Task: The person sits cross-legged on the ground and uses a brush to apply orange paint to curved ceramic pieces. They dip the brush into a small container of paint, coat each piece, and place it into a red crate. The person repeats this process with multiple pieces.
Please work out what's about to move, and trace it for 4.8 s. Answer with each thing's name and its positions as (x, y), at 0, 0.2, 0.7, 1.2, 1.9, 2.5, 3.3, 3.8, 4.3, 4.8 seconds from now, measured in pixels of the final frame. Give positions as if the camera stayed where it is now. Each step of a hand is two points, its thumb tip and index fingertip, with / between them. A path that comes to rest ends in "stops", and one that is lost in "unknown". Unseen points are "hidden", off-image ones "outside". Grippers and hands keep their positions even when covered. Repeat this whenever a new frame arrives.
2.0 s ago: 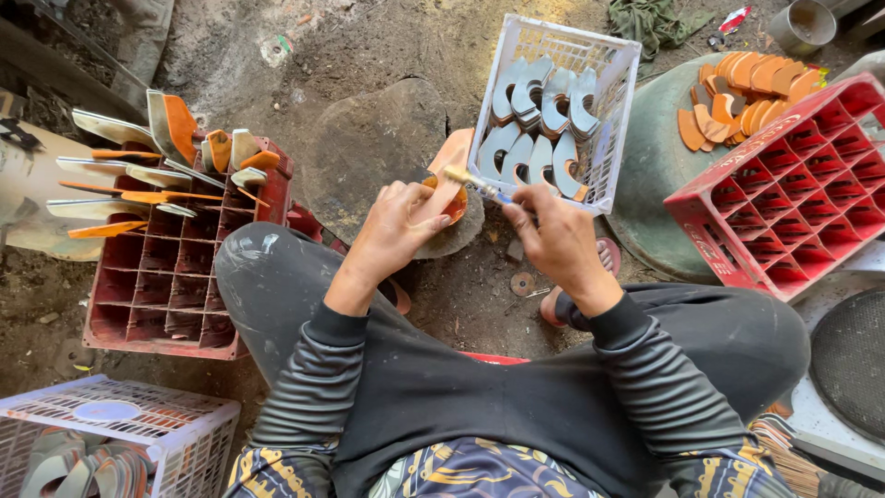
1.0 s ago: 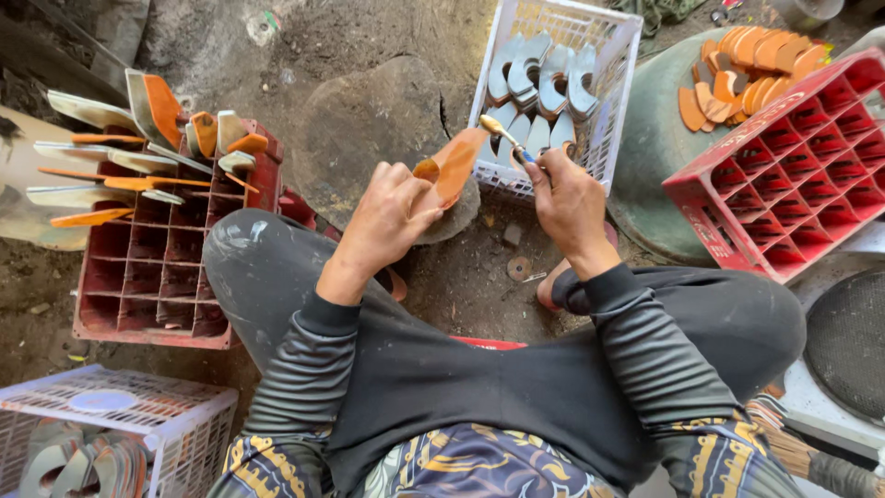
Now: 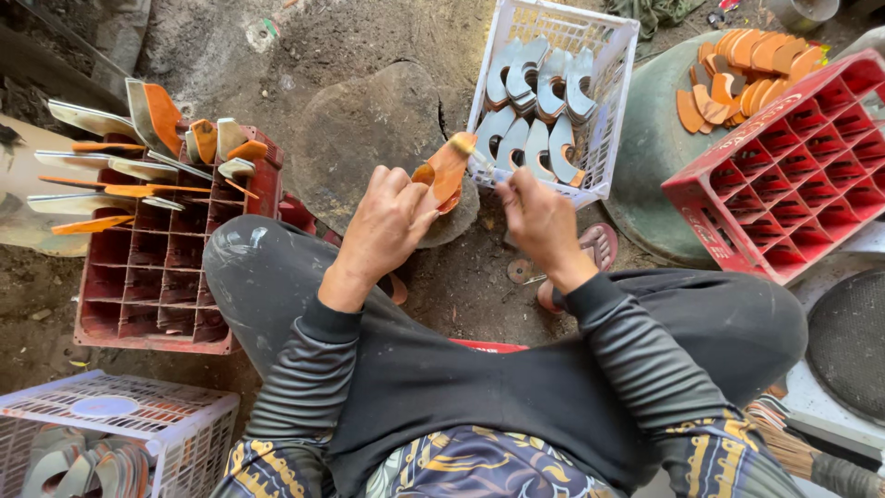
curved orange piece: (445, 180) (450, 180) (417, 158) (415, 159) (404, 158) (395, 156) (395, 159) (393, 158) stops
white and blue toothbrush: (495, 173) (478, 185) (466, 193) (473, 176) (476, 178) (481, 186) (480, 196) (484, 169) (489, 145) (490, 198)
left hand: (434, 215)/(425, 195) (435, 216)/(428, 192) (410, 198)/(400, 175) (409, 198)/(397, 176) (402, 194)/(388, 175) (395, 190)/(380, 170) stops
right hand: (497, 188)/(510, 191) (493, 192)/(507, 197) (470, 199)/(485, 197) (482, 182)/(496, 186) (489, 184)/(502, 203) (486, 198)/(504, 201) (490, 197)/(507, 201) (500, 184)/(512, 186) (505, 179)/(521, 183) (495, 200)/(521, 195)

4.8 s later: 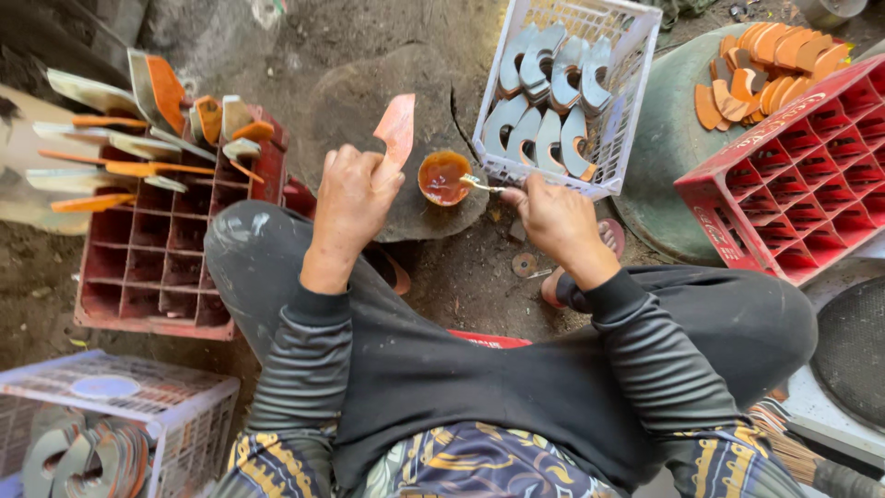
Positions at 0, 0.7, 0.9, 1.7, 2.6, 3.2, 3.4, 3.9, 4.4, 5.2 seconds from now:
curved orange piece: (397, 147) (405, 155) (412, 159) (446, 165) (448, 157) (455, 126) (446, 136) (466, 190) (489, 195) (495, 204)
white and blue toothbrush: (501, 191) (502, 160) (513, 141) (490, 161) (519, 144) (518, 145) (504, 162) (557, 150) (589, 151) (550, 185)
left hand: (400, 178)/(386, 164) (405, 184)/(393, 168) (408, 186)/(398, 174) (432, 200)/(426, 181) (432, 197)/(426, 168) (455, 182)/(455, 151) (466, 183)/(475, 153) (467, 214)/(463, 139) (395, 157)/(458, 171) (499, 245)/(484, 221)
right hand: (505, 193)/(532, 189) (531, 159)/(529, 166) (537, 161)/(524, 175) (501, 173)/(510, 173) (530, 160)/(538, 161) (528, 166)/(525, 160) (511, 182)/(490, 199) (538, 182)/(530, 192) (560, 181)/(550, 178) (552, 194)/(544, 173)

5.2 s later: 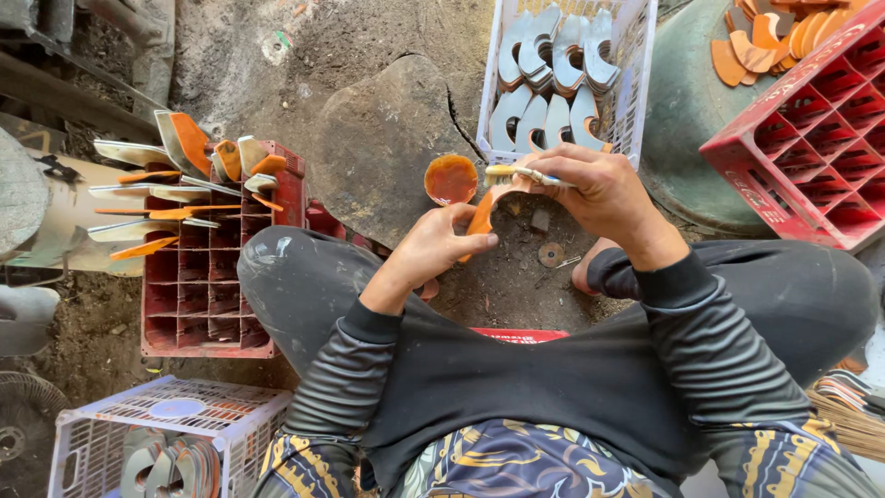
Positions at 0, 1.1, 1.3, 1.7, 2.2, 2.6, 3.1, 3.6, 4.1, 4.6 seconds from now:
curved orange piece: (487, 203) (445, 168) (444, 169) (391, 158) (374, 159) stops
white and blue toothbrush: (536, 177) (478, 194) (498, 173) (494, 174) (482, 179) (486, 187) (492, 187) (484, 177) (485, 149) (490, 191)
left hand: (496, 243)/(484, 221) (459, 205)/(428, 183) (458, 206)/(428, 193) (410, 197)/(378, 187) (395, 194)/(365, 188) stops
right hand: (540, 185)/(527, 166) (496, 200)/(504, 197) (506, 190)/(516, 194) (514, 185)/(519, 188) (495, 191)/(507, 196) (495, 202)/(512, 188) (498, 195)/(519, 191) (501, 187)/(520, 197) (507, 170)/(520, 177) (494, 198)/(515, 202)

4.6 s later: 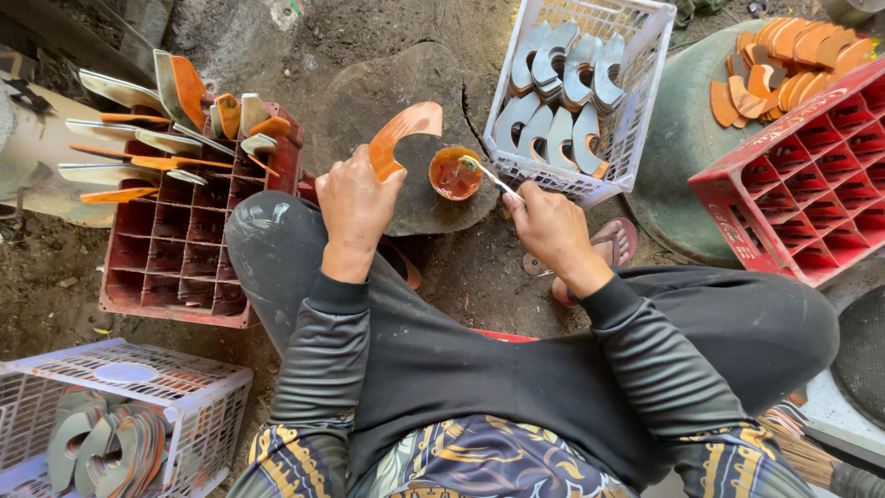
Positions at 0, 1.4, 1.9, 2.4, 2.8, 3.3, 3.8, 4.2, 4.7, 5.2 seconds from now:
curved orange piece: (390, 133) (386, 133) (393, 138) (434, 144) stops
white and blue toothbrush: (502, 185) (510, 160) (509, 153) (495, 166) (519, 141) (495, 161) (500, 164) (501, 169) (500, 174) (506, 162)
left hand: (403, 171)/(373, 160) (399, 170)/(370, 162) (407, 175)/(378, 163) (444, 186)/(413, 160) (443, 185)/(412, 162) (449, 190)/(420, 168) (448, 188)/(418, 167) (446, 186)/(415, 169) (444, 184)/(416, 170) (449, 185)/(416, 160)
right hand: (507, 193)/(524, 200) (528, 173)/(522, 192) (536, 169)/(525, 190) (507, 185)/(519, 187) (516, 178)/(528, 180) (499, 184)/(512, 189) (506, 186)/(520, 189) (506, 192)/(520, 197) stops

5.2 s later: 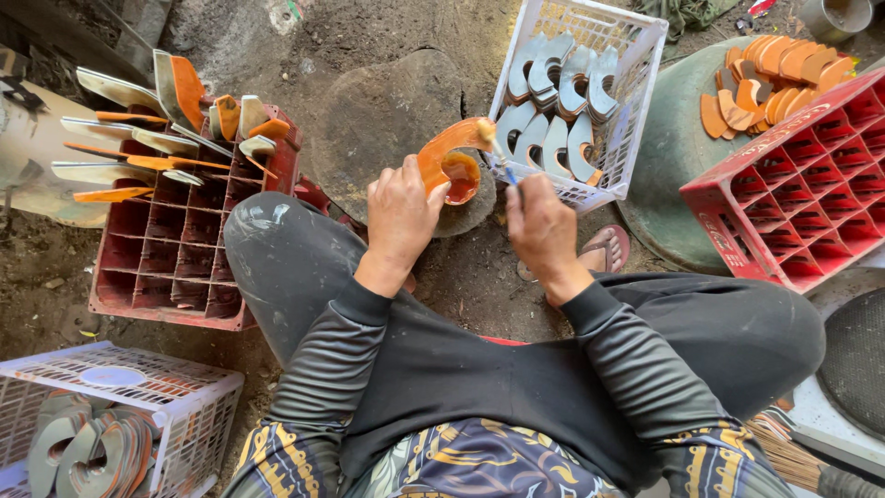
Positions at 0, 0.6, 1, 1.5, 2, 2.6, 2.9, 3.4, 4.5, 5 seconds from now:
curved orange piece: (440, 145) (435, 140) (432, 141) (433, 142) (441, 146) (443, 139) (444, 143) (451, 148) (407, 148) (422, 151)
white and blue toothbrush: (505, 166) (505, 174) (508, 172) (512, 163) (516, 161) (531, 160) (492, 183) (491, 177) (486, 187) (479, 197)
left hand: (448, 188)/(416, 162) (444, 184)/(411, 160) (443, 183)/(413, 164) (442, 185)/(412, 166) (447, 190)/(418, 167) (450, 186)/(417, 151) (452, 187)/(420, 157) (455, 192)/(425, 160) (384, 170)/(409, 183) (383, 169)/(420, 187)
right hand: (508, 192)/(519, 200) (514, 195)/(526, 199) (513, 193)/(524, 197) (522, 185)/(535, 191) (519, 183)/(532, 191) (535, 187)/(549, 186) (502, 202)/(514, 202) (498, 199)/(512, 205) (492, 196)/(507, 199) (488, 199)/(500, 200)

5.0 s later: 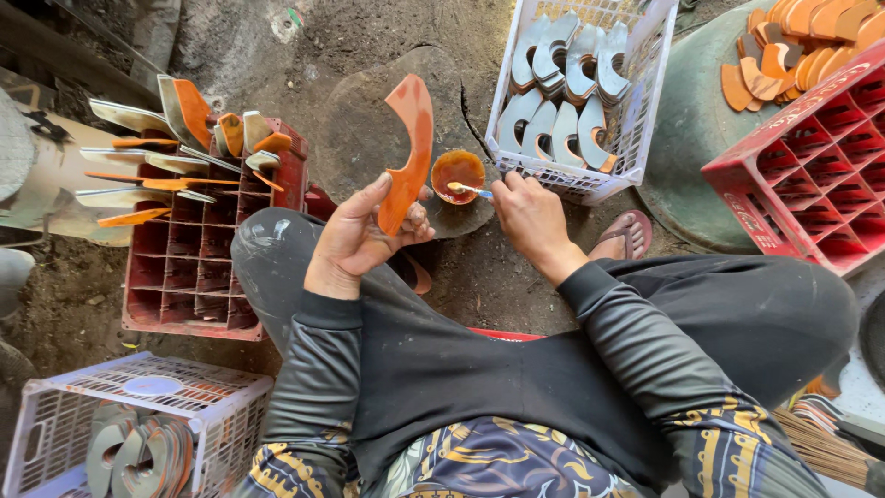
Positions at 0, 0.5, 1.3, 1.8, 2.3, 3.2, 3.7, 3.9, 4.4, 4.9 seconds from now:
curved orange piece: (418, 155) (429, 176) (429, 188) (432, 186) (430, 188) (451, 208) (460, 209) (472, 213) (473, 217) (463, 211)
white and blue toothbrush: (484, 194) (514, 180) (520, 175) (521, 163) (516, 155) (500, 200) (508, 203) (518, 157) (504, 172) (505, 198)
left hand: (380, 176)/(419, 191) (392, 193)/(433, 208) (393, 202)/(434, 215) (395, 204)/(435, 221) (394, 203)/(434, 220) (412, 225)/(455, 243) (419, 224)/(460, 246) (428, 230)/(467, 252) (434, 230)/(471, 253) (425, 226)/(465, 248)
right hand: (492, 195)/(505, 196) (516, 188)/(533, 190) (531, 170)/(544, 185) (534, 171)/(536, 174) (536, 164)/(532, 179) (515, 198)/(519, 203) (523, 203)/(529, 210) (535, 167)/(538, 181) (523, 175)/(528, 189) (521, 198)/(528, 208)

